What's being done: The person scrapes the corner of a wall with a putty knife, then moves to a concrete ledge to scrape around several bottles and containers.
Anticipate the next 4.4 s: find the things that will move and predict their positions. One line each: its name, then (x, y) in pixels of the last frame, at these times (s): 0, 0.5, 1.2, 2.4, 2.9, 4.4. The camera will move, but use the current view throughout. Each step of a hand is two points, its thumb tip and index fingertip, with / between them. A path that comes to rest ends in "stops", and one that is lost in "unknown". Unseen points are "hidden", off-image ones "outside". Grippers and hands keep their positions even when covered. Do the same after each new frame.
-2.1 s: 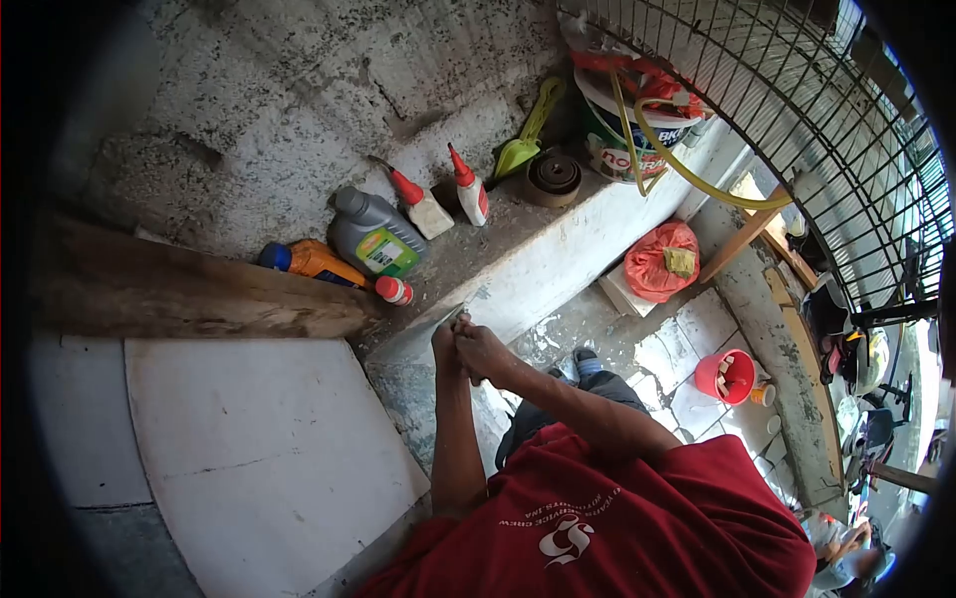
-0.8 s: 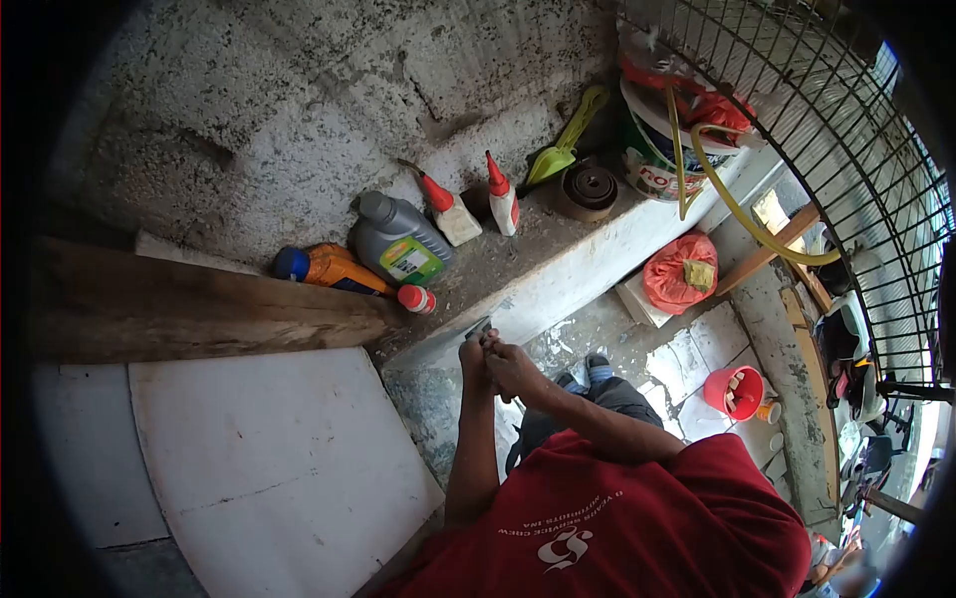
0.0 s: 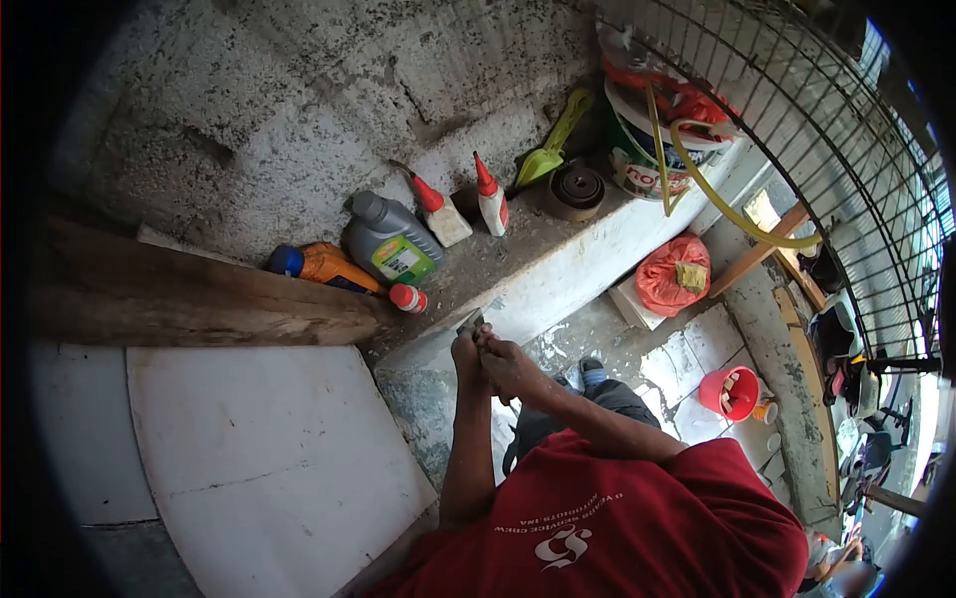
metal putty knife with handle: (474, 327) (476, 327) (475, 325) (483, 327) (481, 323) (459, 343)
left hand: (475, 324)/(482, 330) (479, 325)/(485, 331) (480, 326)/(484, 331) (487, 330)/(490, 338) (486, 321)/(490, 329) (463, 344)/(467, 352)
right hand: (485, 353)/(479, 354) (483, 349)/(480, 361) (484, 346)/(480, 356) (484, 345)/(480, 353) (490, 341)/(485, 354) (463, 361)/(458, 367)

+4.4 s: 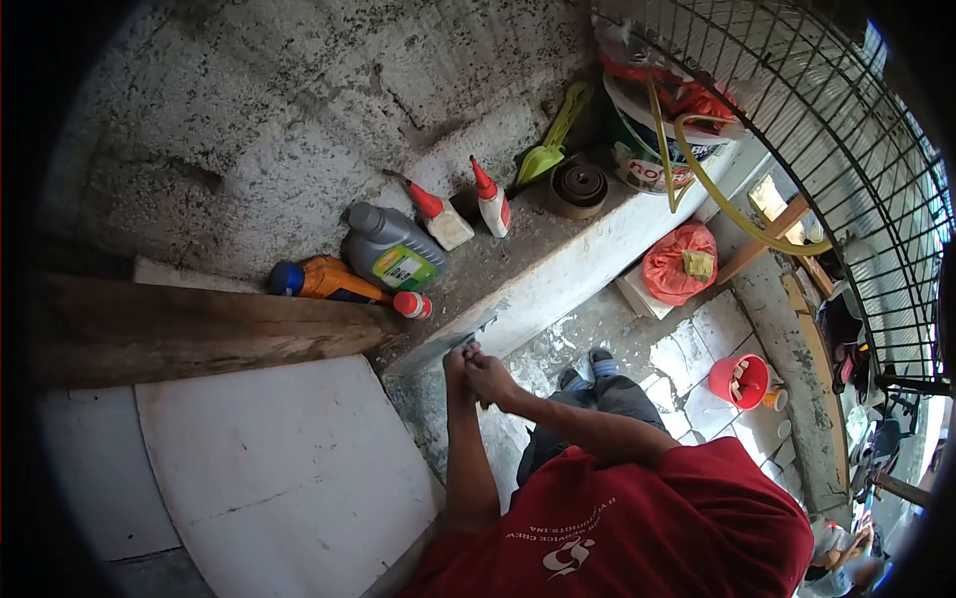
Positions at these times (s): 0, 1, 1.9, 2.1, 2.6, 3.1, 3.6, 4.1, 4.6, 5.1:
metal putty knife with handle: (466, 347) (489, 332) (515, 311) (513, 313) (512, 311) (518, 314) (496, 325) (486, 334) (484, 336) (490, 331)
left hand: (470, 347)/(475, 355) (493, 330)/(496, 337) (523, 312)/(527, 315) (525, 312)/(528, 312) (521, 311)/(522, 319) (523, 312)/(528, 319) (498, 325)/(505, 332) (489, 333)/(493, 341) (490, 335)/(494, 345) (495, 327)/(496, 338)
right hand: (470, 366)/(466, 371) (497, 343)/(495, 361) (535, 331)/(534, 336) (536, 328)/(537, 333) (527, 332)/(527, 341) (537, 343)/(535, 344) (503, 339)/(503, 349) (492, 349)/(485, 355) (494, 354)/(490, 370) (500, 346)/(495, 359)

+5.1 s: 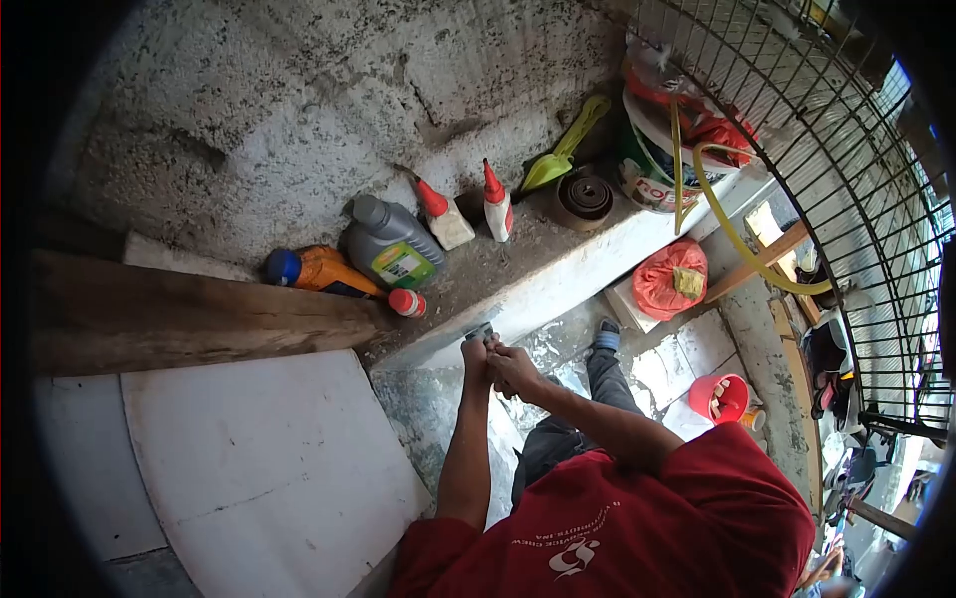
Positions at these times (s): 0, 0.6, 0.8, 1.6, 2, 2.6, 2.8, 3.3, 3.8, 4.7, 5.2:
metal putty knife with handle: (482, 335) (474, 338) (474, 341) (473, 373) (502, 348) (522, 321) (528, 319) (528, 310) (534, 316) (518, 327) (510, 327)
left hand: (487, 331)/(488, 342) (479, 340)/(483, 344) (478, 341)/(480, 347) (465, 354)/(471, 362) (492, 340)/(508, 341) (512, 313)/(521, 315) (510, 311)/(521, 315) (511, 308)/(516, 307) (504, 311)/(519, 311) (499, 320)/(509, 323) (493, 320)/(502, 319)
right hand: (492, 351)/(486, 363) (486, 361)/(482, 372) (481, 352)/(479, 368) (487, 405)/(489, 382) (534, 380)/(527, 367) (551, 334)/(541, 326) (558, 333)/(544, 320) (562, 316)/(541, 307) (564, 326)/(545, 316) (547, 340)/(530, 330) (538, 338)/(520, 326)

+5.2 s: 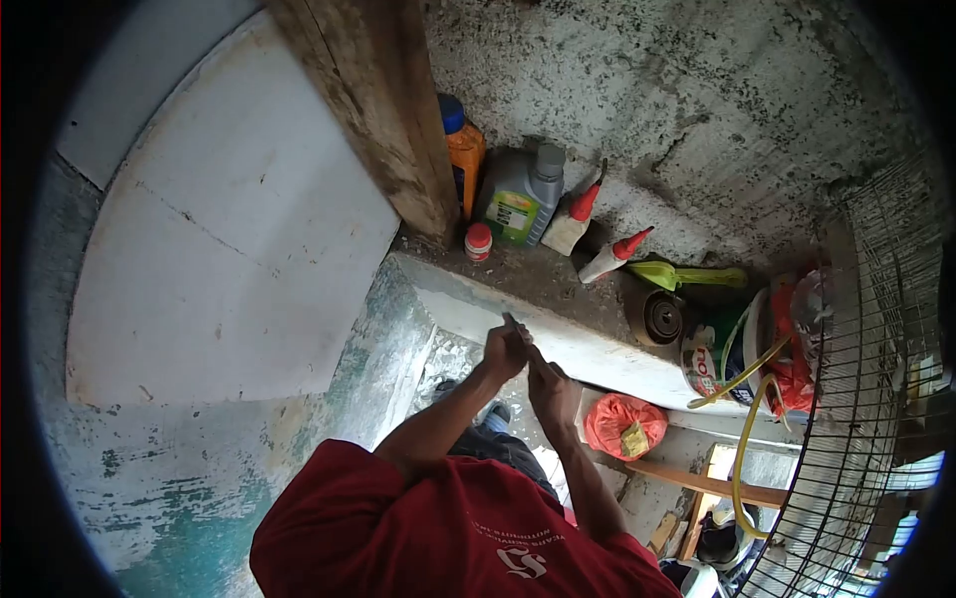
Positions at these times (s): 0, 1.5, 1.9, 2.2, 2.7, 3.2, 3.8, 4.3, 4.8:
metal putty knife with handle: (524, 341) (517, 342) (506, 336) (504, 335) (507, 336) (490, 326) (496, 330) (467, 335) (438, 307)
left hand: (515, 322)/(521, 329) (500, 319)/(505, 328) (495, 319)/(501, 326) (494, 320)/(504, 324) (491, 314)/(502, 325) (482, 312)/(487, 318) (488, 315)/(496, 320) (466, 309)/(469, 326) (446, 302)/(442, 309)
right hand: (536, 370)/(536, 349) (522, 366)/(521, 349) (514, 368)/(514, 345) (516, 367)/(516, 347) (520, 364)/(519, 345) (509, 356)/(506, 334) (509, 362)/(508, 345) (467, 372)/(476, 352) (392, 347)/(399, 330)

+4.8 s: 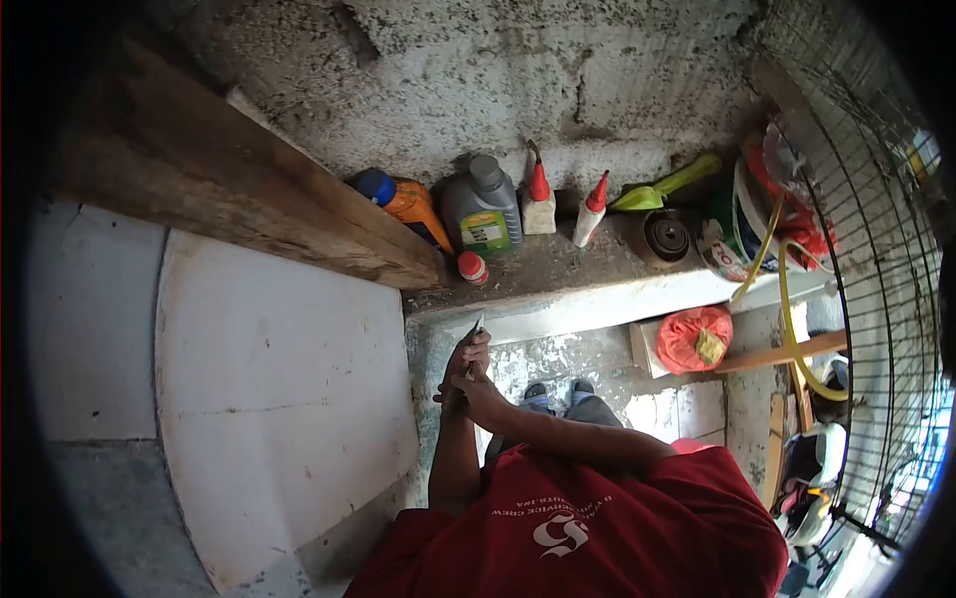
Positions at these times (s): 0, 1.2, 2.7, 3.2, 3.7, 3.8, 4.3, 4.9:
metal putty knife with handle: (471, 341) (504, 342) (487, 327) stops
left hand: (475, 332)/(475, 340) (508, 323)/(510, 322) (491, 314)/(489, 323) (493, 316)/(491, 329) stops
right hand: (452, 396)/(449, 379) (492, 345)/(499, 333) (479, 341)/(477, 345) (490, 338)/(486, 346) stops

